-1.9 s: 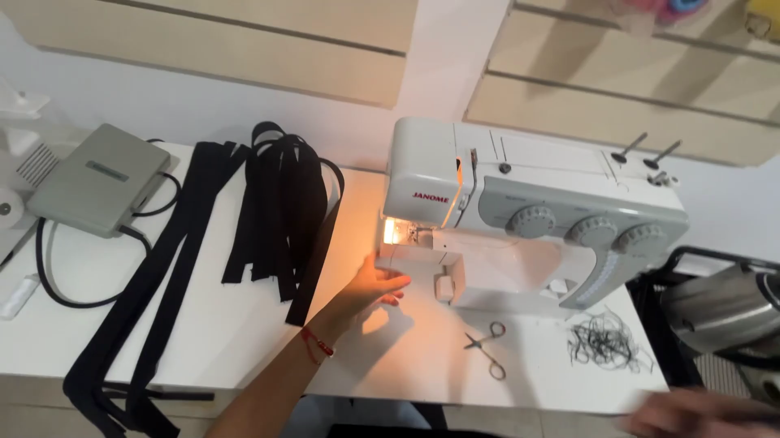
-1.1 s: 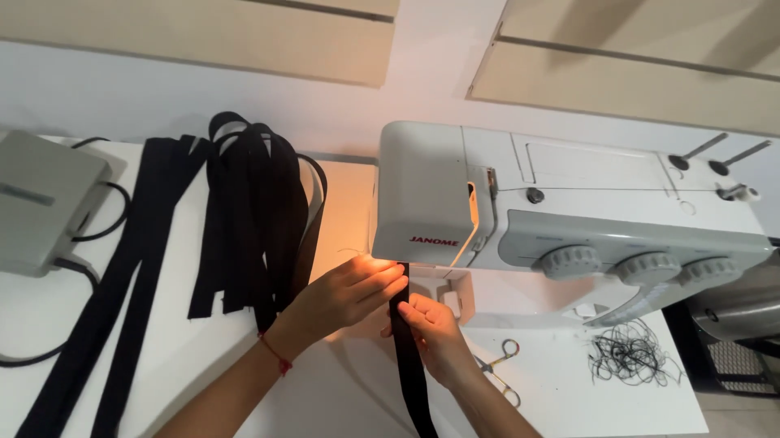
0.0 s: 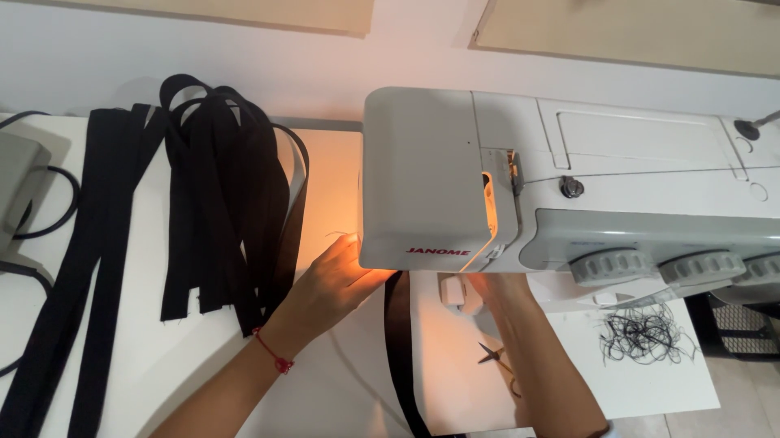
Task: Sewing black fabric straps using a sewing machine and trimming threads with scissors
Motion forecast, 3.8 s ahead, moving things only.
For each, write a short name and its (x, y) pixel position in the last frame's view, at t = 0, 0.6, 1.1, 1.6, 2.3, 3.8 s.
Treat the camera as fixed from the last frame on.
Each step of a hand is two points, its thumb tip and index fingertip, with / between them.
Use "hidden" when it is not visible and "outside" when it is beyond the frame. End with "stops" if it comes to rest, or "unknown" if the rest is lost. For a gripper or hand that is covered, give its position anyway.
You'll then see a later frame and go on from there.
left hand: (350, 256)/(390, 274) (347, 254)/(382, 275) (370, 262)/(396, 278) (360, 273)/(393, 288) (363, 266)/(377, 288) (396, 265)/(376, 222)
right hand: (472, 246)/(466, 255) (475, 267)/(467, 287) (422, 267)/(418, 294) (399, 296)/(400, 308) (399, 310)/(404, 325) (468, 254)/(459, 256)

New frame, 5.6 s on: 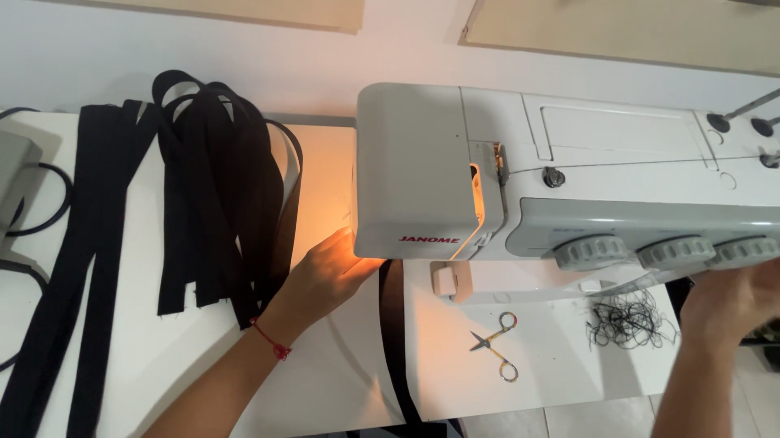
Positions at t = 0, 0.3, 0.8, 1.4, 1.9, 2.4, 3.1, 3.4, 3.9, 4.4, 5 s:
left hand: (358, 245)/(375, 264) (359, 242)/(367, 268) (356, 242)/(356, 273) (351, 247)/(352, 276) (349, 247)/(343, 279) (341, 251)/(363, 272) (348, 253)/(362, 277) (352, 254)/(362, 275) (362, 253)/(355, 282) (358, 254)/(368, 270) (362, 250)/(374, 260)

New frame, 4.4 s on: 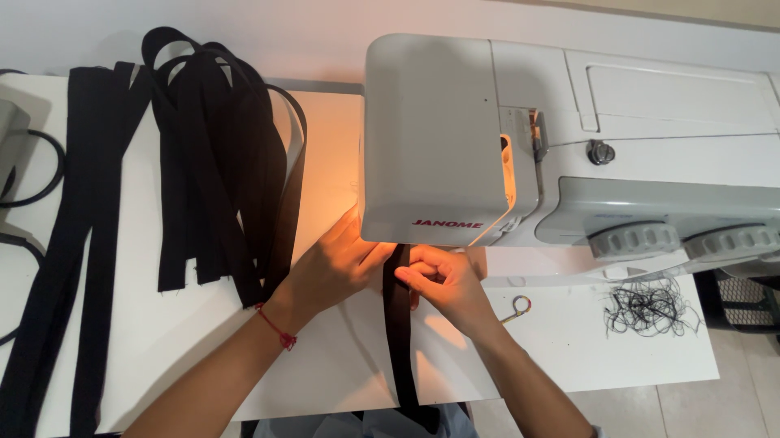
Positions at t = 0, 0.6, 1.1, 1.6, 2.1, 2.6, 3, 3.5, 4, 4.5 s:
left hand: (370, 234)/(379, 251) (374, 231)/(386, 242) stops

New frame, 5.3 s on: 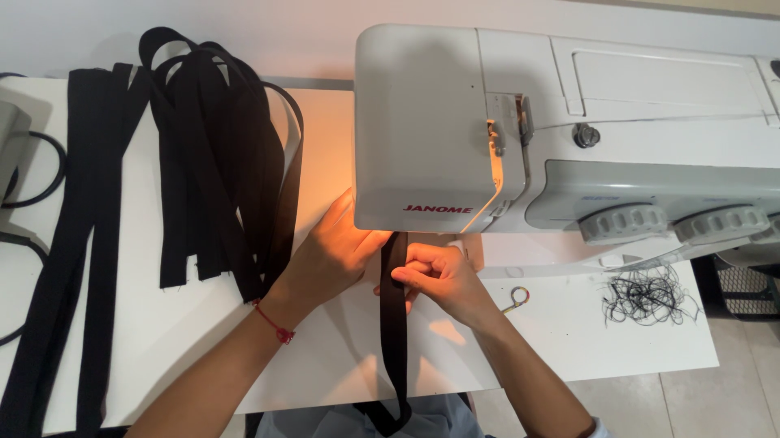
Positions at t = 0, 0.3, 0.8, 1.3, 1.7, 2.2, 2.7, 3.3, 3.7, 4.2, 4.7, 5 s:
left hand: (360, 224)/(388, 233) (369, 219)/(398, 226) (379, 222)/(397, 230) (372, 227)/(394, 236) (372, 227)/(395, 234) (372, 227)/(395, 235) (369, 228)/(396, 232) (381, 228)/(398, 230) (380, 228)/(395, 230) (377, 228)/(396, 230) (369, 224)/(395, 224) (366, 226)/(395, 229)

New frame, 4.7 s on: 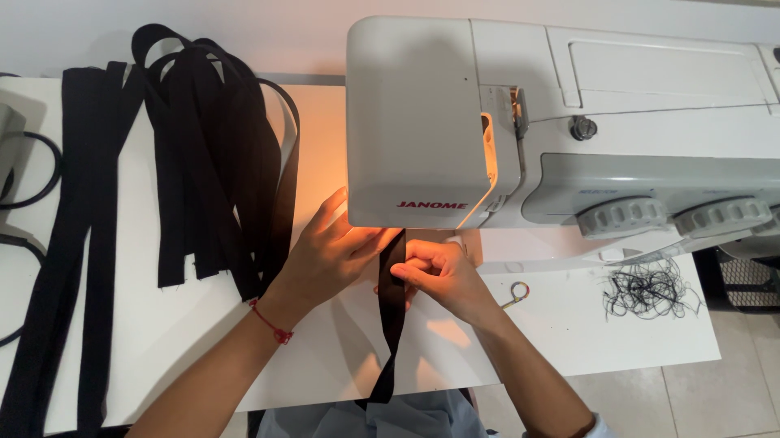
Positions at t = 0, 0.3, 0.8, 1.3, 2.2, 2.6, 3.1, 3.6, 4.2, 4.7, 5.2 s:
left hand: (368, 225)/(393, 225) (364, 227)/(393, 230) (371, 230)/(395, 231) (375, 232)/(398, 231) stops

